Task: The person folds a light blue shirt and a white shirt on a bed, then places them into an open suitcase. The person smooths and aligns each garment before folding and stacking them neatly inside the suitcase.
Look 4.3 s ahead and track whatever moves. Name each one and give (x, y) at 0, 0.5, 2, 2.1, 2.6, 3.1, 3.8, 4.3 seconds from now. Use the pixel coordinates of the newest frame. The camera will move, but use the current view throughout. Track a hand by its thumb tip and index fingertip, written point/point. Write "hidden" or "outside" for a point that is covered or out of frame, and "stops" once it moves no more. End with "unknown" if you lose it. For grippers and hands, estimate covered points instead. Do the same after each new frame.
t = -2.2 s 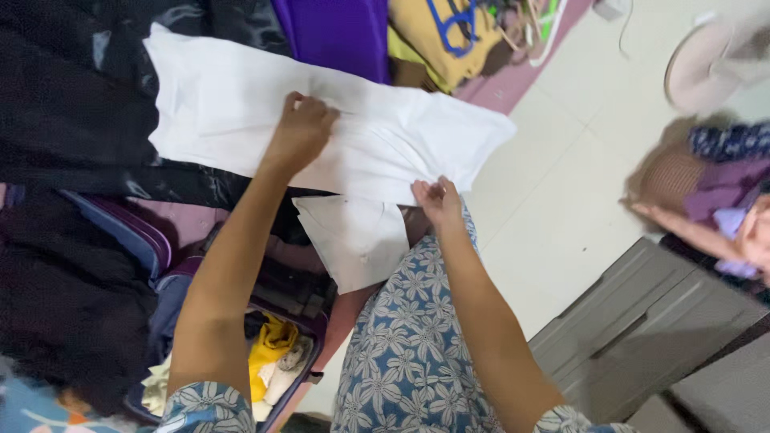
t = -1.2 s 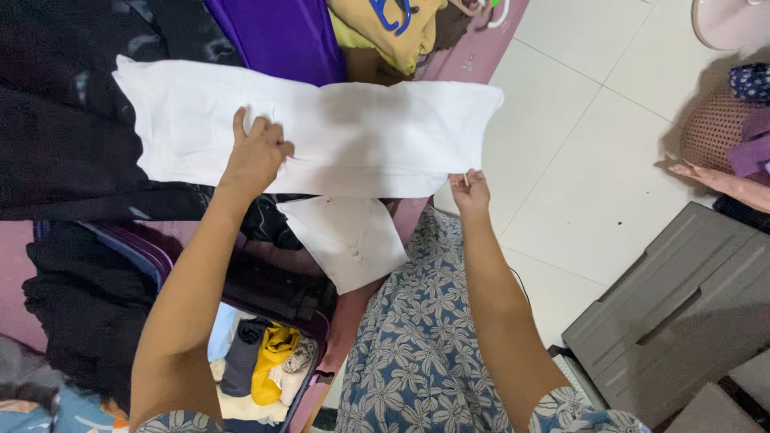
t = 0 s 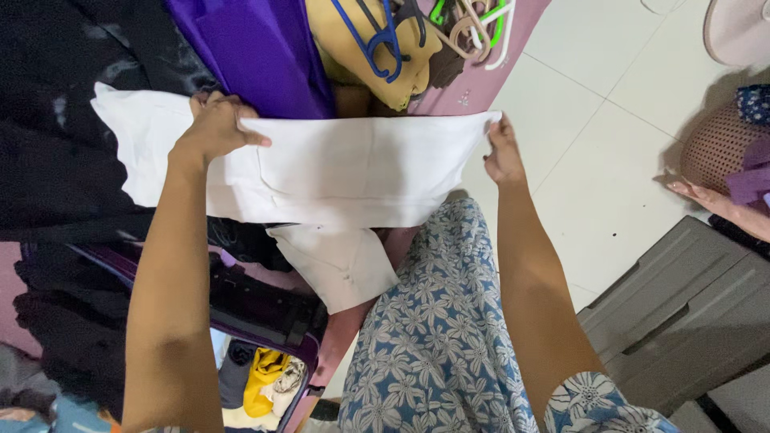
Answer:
white shirt with black neck label: (301, 166) (294, 167) (251, 187) (249, 191) (237, 194) (261, 179) (259, 158) (249, 170)
left hand: (269, 148)/(256, 120) (270, 138)/(257, 107) (348, 180)/(338, 150) (351, 185)/(347, 155) (321, 217)/(338, 195) (299, 220)/(319, 200) (343, 224)/(332, 222) (336, 222)/(337, 216)
right hand: (489, 124)/(496, 113) (451, 176)/(453, 154) (341, 237)/(353, 179) (301, 241)/(312, 182) (208, 202)/(227, 161) (321, 122)/(311, 113) (352, 84)/(353, 88) (306, 158)/(309, 121)

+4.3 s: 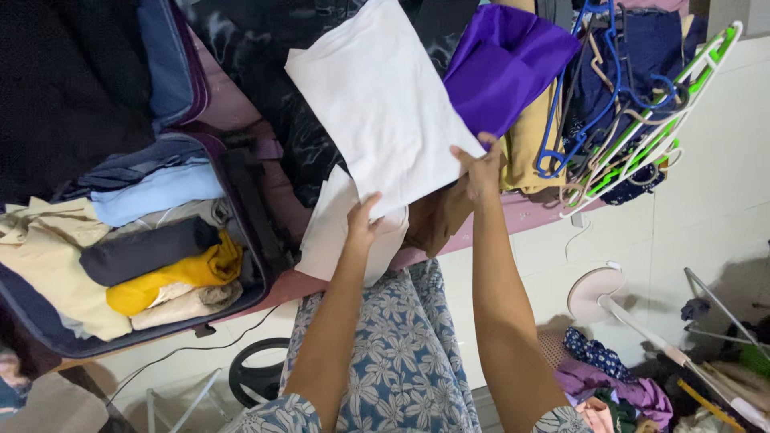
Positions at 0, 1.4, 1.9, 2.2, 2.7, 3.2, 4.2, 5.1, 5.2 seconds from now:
white shirt with black neck label: (383, 111) (393, 193) (406, 208) (460, 278) (510, 281) (398, 222) (403, 224) (405, 230) (408, 230)
left hand: (376, 199)/(372, 196) (334, 245)/(335, 229) (362, 289)/(362, 250) (397, 323)/(412, 289) (426, 246)/(452, 243) (339, 283)/(349, 267) (408, 191)/(410, 186) (424, 202)/(421, 194) (423, 203)/(423, 192)
right hand: (454, 151)/(476, 137) (408, 273)/(413, 263) (387, 274)/(397, 238) (485, 308)/(531, 276) (583, 292)/(646, 268) (402, 299)/(408, 285) (389, 273)/(392, 275) (370, 282)/(378, 276) (368, 296)/(383, 290)

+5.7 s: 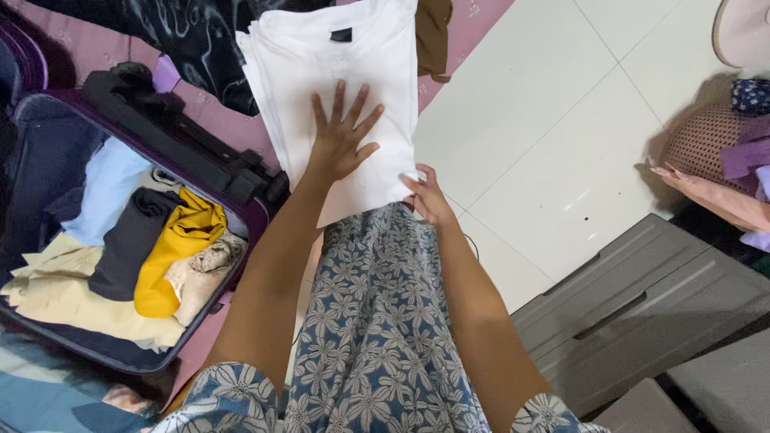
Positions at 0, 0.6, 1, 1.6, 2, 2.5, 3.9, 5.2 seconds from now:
white shirt with black neck label: (343, 108) (344, 113) (342, 114) (343, 115) (344, 95) (343, 95) (346, 77) (349, 70)
left hand: (380, 146)/(383, 107) (414, 135)/(404, 92) (410, 153)/(405, 110) (355, 181)/(369, 163) (282, 85)/(310, 84) (300, 185)/(320, 166) (299, 100)/(298, 100) (347, 129)/(352, 102)
right hand: (405, 182)/(417, 167) (402, 206)/(405, 198) (403, 208)/(402, 202) (401, 192)/(394, 189) (427, 71)/(411, 75) (403, 147)/(399, 115) (406, 75)/(404, 76) (380, 132)/(366, 104)

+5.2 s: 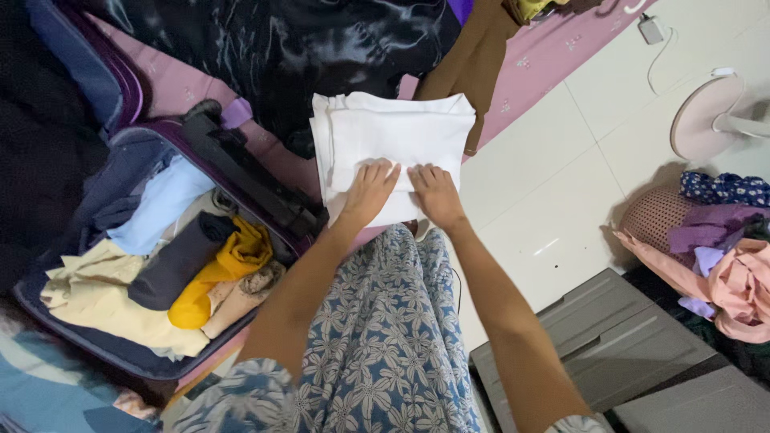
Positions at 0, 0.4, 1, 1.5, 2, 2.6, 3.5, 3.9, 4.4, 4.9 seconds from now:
white shirt with black neck label: (399, 138) (408, 137) (394, 152) (383, 152) (385, 160) (235, 232) (186, 182) (194, 176) (235, 169) (233, 175)
left hand: (387, 187)/(397, 164) (395, 163)/(398, 150) (376, 168)/(358, 170) (337, 163)/(329, 158) (405, 166)/(389, 151) (265, 227)/(253, 212) (208, 204)/(200, 192) (215, 191)/(206, 170) (233, 178)/(231, 178) (236, 185)/(213, 202)
right hand: (417, 194)/(411, 169) (415, 181)/(416, 158) (405, 187)/(402, 163) (396, 170)/(389, 144) (415, 160)/(406, 148) (263, 229)/(249, 211) (214, 181)/(184, 182) (221, 177)/(189, 178) (248, 153)/(239, 151) (242, 156)/(258, 140)

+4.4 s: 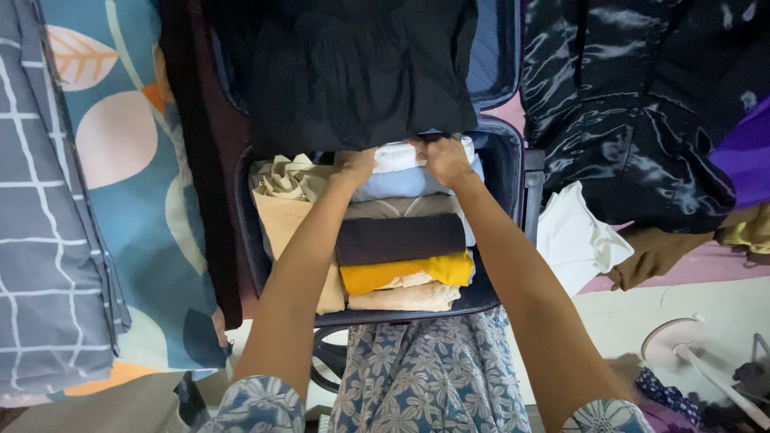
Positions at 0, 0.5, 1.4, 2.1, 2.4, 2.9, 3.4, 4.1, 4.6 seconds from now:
white shirt with black neck label: (399, 155) (394, 158) (411, 142) (450, 171) stops
white garment with dark patterned trim: (577, 241) (577, 241) (577, 241) (552, 245) (537, 235) (527, 237) (518, 239) (560, 270) (598, 289)
left hand: (371, 152)/(362, 147) (370, 161)/(321, 151) (399, 194)/(387, 147) (476, 257)/(477, 253) (487, 288)/(506, 264) (471, 268)/(480, 252) (458, 240)/(459, 221) (508, 280)/(514, 264) (535, 257)/(523, 254)
right hand: (422, 153)/(411, 143) (416, 152)/(432, 148) (396, 195)/(398, 143) (513, 271)/(521, 258) (540, 240)/(542, 223) (600, 228)/(597, 230) (493, 262)/(505, 267) (536, 267)/(538, 254) (594, 320)/(613, 292)

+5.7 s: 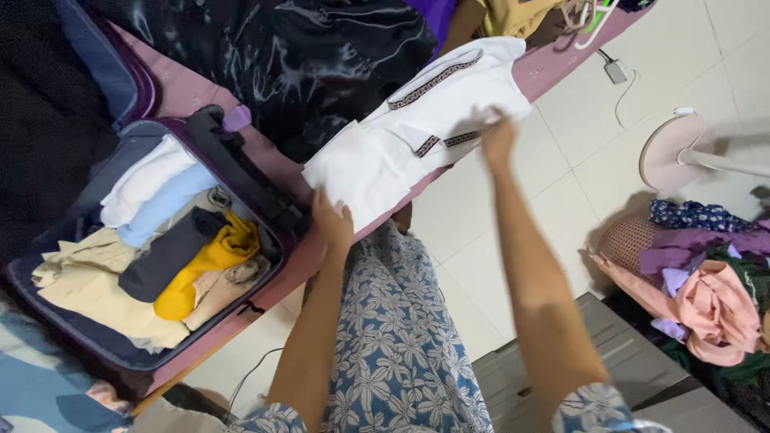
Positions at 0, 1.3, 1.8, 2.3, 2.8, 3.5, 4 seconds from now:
white garment with dark patterned trim: (415, 130) (409, 147) (421, 162) (458, 132) (466, 128) (469, 222) (445, 173)
left hand: (343, 202)/(326, 182) (340, 213)/(333, 204) (341, 228)/(333, 226) (353, 217)/(347, 227) (353, 218)/(345, 211) (290, 252)/(288, 235) (258, 152)/(256, 144)
right hand: (478, 120)/(494, 99) (489, 92)/(502, 87) (532, 66)/(506, 64) (593, 43)/(574, 40) (609, 56)/(602, 55) (660, 195)/(666, 174) (664, 138)/(668, 128)

